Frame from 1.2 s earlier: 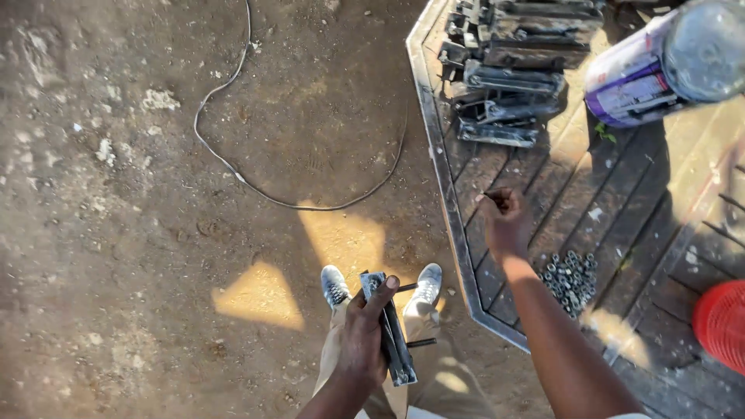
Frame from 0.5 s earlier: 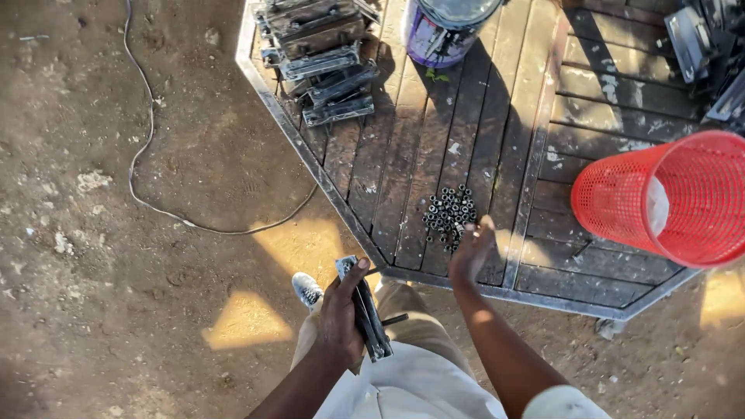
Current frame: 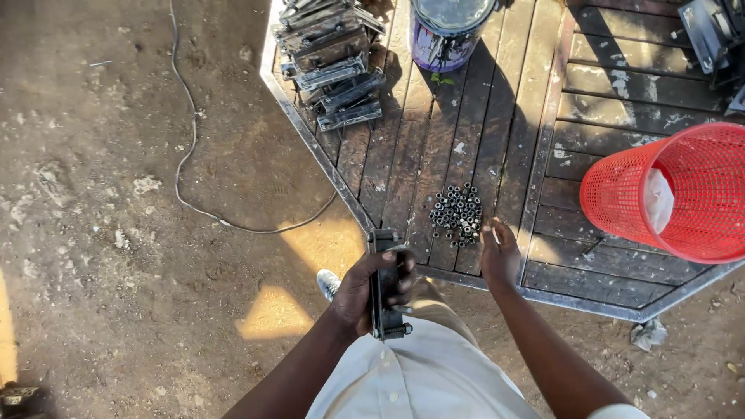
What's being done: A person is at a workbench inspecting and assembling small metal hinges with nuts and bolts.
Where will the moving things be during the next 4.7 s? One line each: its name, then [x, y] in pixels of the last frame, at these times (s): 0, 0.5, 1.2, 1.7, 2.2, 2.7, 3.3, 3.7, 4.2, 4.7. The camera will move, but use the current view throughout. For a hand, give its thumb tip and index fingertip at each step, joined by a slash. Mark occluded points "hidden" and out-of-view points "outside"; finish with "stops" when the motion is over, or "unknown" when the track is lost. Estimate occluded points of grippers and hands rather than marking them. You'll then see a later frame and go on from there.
dark metal hinge with bolts: [388, 285] [368, 260] [313, 183] [345, 172] [393, 193] [396, 189] [359, 170] [373, 171] [393, 177] [393, 181]
small steel nut: [485, 230] [391, 209] hidden hidden hidden hidden hidden hidden hidden hidden
left hand: [396, 258]/[410, 263] [366, 216]/[371, 210] [322, 124]/[337, 143] [362, 112]/[368, 114] [413, 138]/[407, 125] [412, 129]/[417, 144] [373, 108]/[386, 130] [374, 104]/[381, 115] [419, 94]/[405, 106] [404, 116]/[419, 135]
right hand: [487, 225]/[494, 219] [402, 205]/[391, 220] [360, 149]/[348, 146] [386, 145]/[386, 134] [453, 159]/[436, 150] [461, 176]/[448, 153] [403, 139]/[403, 126] [417, 124]/[411, 114] [430, 131]/[437, 119] [435, 131]/[437, 122]

